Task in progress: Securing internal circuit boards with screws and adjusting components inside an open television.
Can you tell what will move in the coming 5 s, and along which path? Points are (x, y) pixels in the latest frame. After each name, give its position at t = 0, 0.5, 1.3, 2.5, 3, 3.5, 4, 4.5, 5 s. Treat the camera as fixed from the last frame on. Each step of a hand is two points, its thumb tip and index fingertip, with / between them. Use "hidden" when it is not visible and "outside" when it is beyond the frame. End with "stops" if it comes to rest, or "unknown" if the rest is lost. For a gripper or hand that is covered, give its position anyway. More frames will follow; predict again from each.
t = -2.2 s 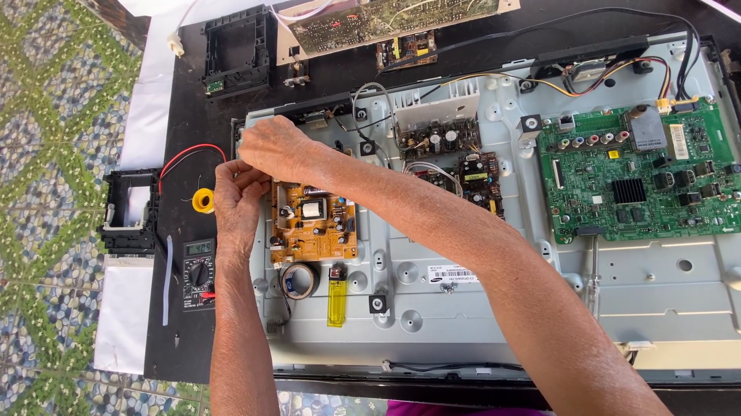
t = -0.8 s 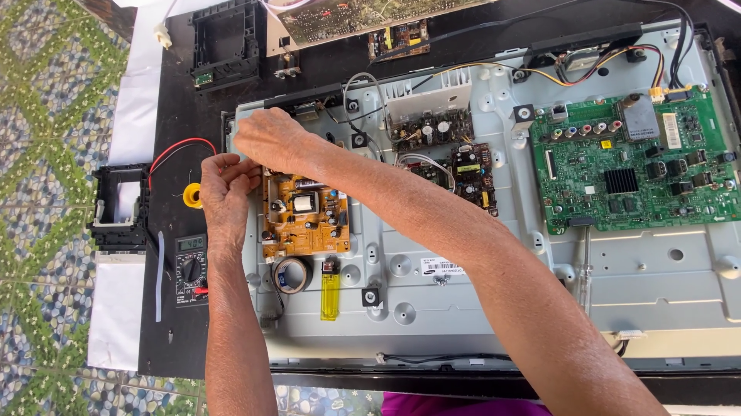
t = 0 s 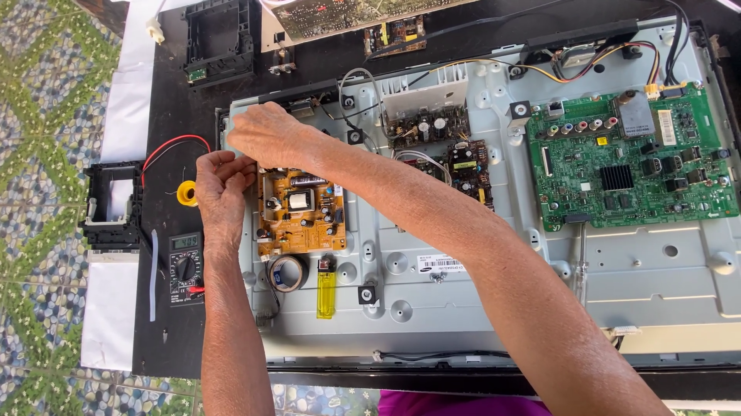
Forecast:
right hand: (253, 148)/(249, 141) (254, 144)/(252, 138) (253, 146)/(250, 144) (256, 146)/(250, 139) (252, 142)/(251, 146) (269, 183)/(268, 174) (438, 269)/(438, 269) (444, 276)/(438, 273) (429, 274)/(432, 261)

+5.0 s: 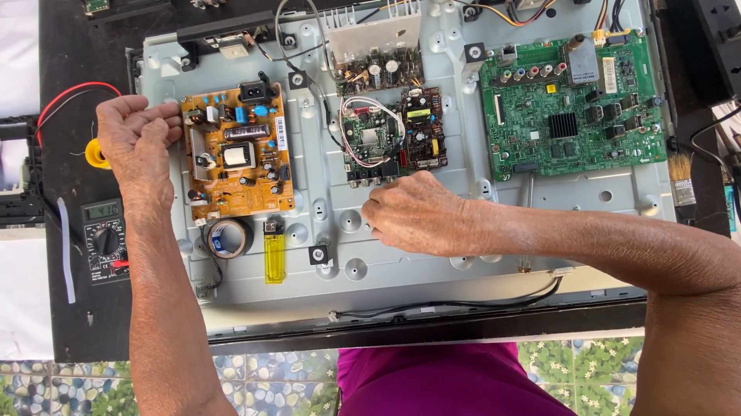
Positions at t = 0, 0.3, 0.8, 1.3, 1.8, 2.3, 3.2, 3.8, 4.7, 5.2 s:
small metal screw: hidden hidden (113, 180) (155, 232) hidden hidden hidden hidden hidden hidden
left hand: (156, 125)/(138, 101) (130, 141)/(104, 114) (127, 188)/(139, 164) (123, 209)/(131, 198) (161, 228)/(161, 224) (188, 241)/(179, 232) (186, 258)/(187, 244) (190, 256)/(193, 239) (196, 254)/(197, 237) (196, 253)/(198, 235)
right hand: (380, 226)/(383, 213) (362, 216)/(369, 212) (116, 175)/(150, 170) (116, 214)/(124, 206) (147, 219)/(151, 211) (183, 212)/(186, 213) (189, 213)/(194, 205) (193, 221)/(195, 207) (192, 215)/(189, 206) (180, 208)/(192, 207)

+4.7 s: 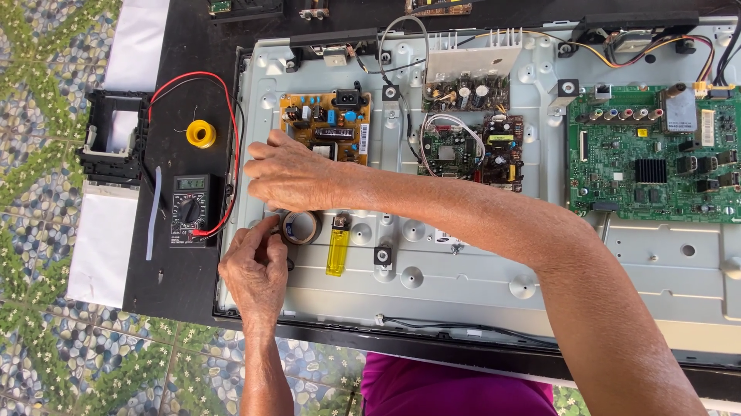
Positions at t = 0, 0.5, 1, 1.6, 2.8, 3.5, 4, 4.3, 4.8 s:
left hand: (272, 236)/(275, 221) (273, 235)/(276, 219) (273, 235)/(277, 219) (273, 235)/(277, 220) (262, 220)/(266, 214) (269, 215)/(267, 215) (269, 220)/(272, 214) (259, 223)/(269, 213) (269, 224)/(273, 214)
right hand: (271, 201)/(273, 192) (266, 193)/(279, 193) (261, 187)/(276, 193) (265, 195)/(275, 193) (259, 197)/(267, 187) stops

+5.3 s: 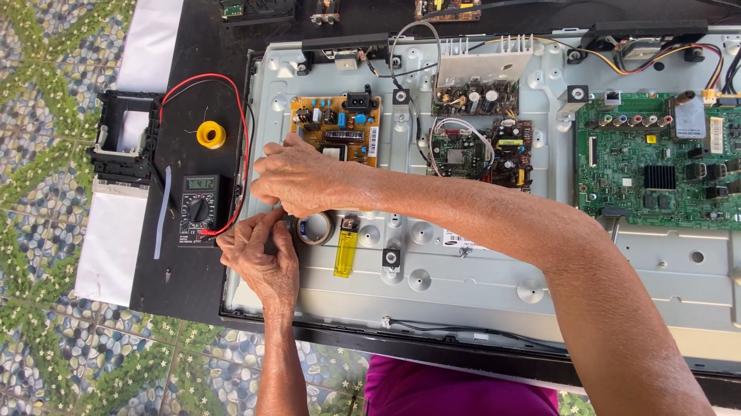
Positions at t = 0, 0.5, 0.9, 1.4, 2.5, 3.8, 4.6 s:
left hand: (279, 222)/(283, 211) (278, 222)/(283, 210) (278, 221)/(281, 211) (280, 219)/(281, 209) (275, 221)/(277, 213) (258, 232)/(254, 217) (255, 233)/(253, 218)
right hand: (285, 194)/(287, 195) (285, 191)/(290, 195) (281, 195)/(286, 194) (281, 195)/(277, 183) (280, 205)/(284, 196) (278, 212)/(283, 207) (266, 203)/(275, 204)

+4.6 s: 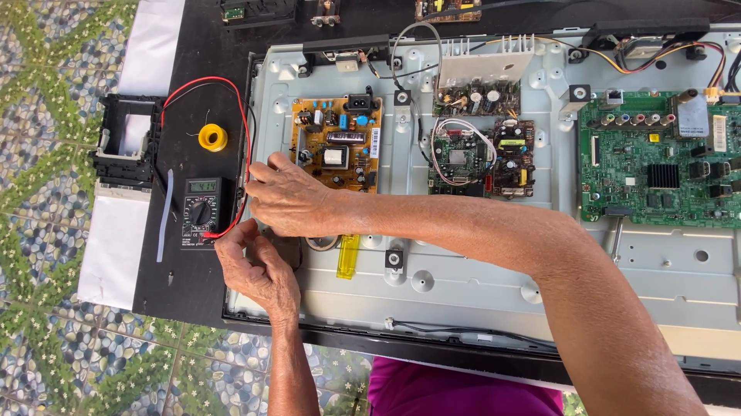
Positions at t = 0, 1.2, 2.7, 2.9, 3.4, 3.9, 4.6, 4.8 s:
left hand: (254, 235)/(253, 220) (253, 222)/(264, 225) (287, 208)/(283, 211) stops
right hand: (265, 204)/(274, 206) (252, 210)/(265, 197) (268, 193)/(293, 198) (267, 191)/(293, 198) (271, 185)/(292, 195) (284, 189)/(281, 190) stops

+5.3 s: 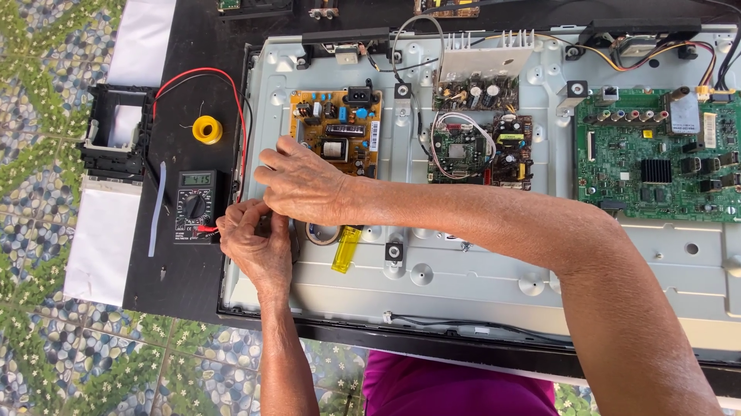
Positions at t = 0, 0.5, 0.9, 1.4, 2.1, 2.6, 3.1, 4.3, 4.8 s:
right hand: (282, 186)/(284, 192) (280, 185)/(288, 190) (281, 178)/(288, 187) (279, 184)/(288, 189) (279, 185)/(294, 194) (278, 184)/(287, 190) (281, 195)/(284, 192) (280, 202)/(277, 190) (276, 203)/(271, 187)

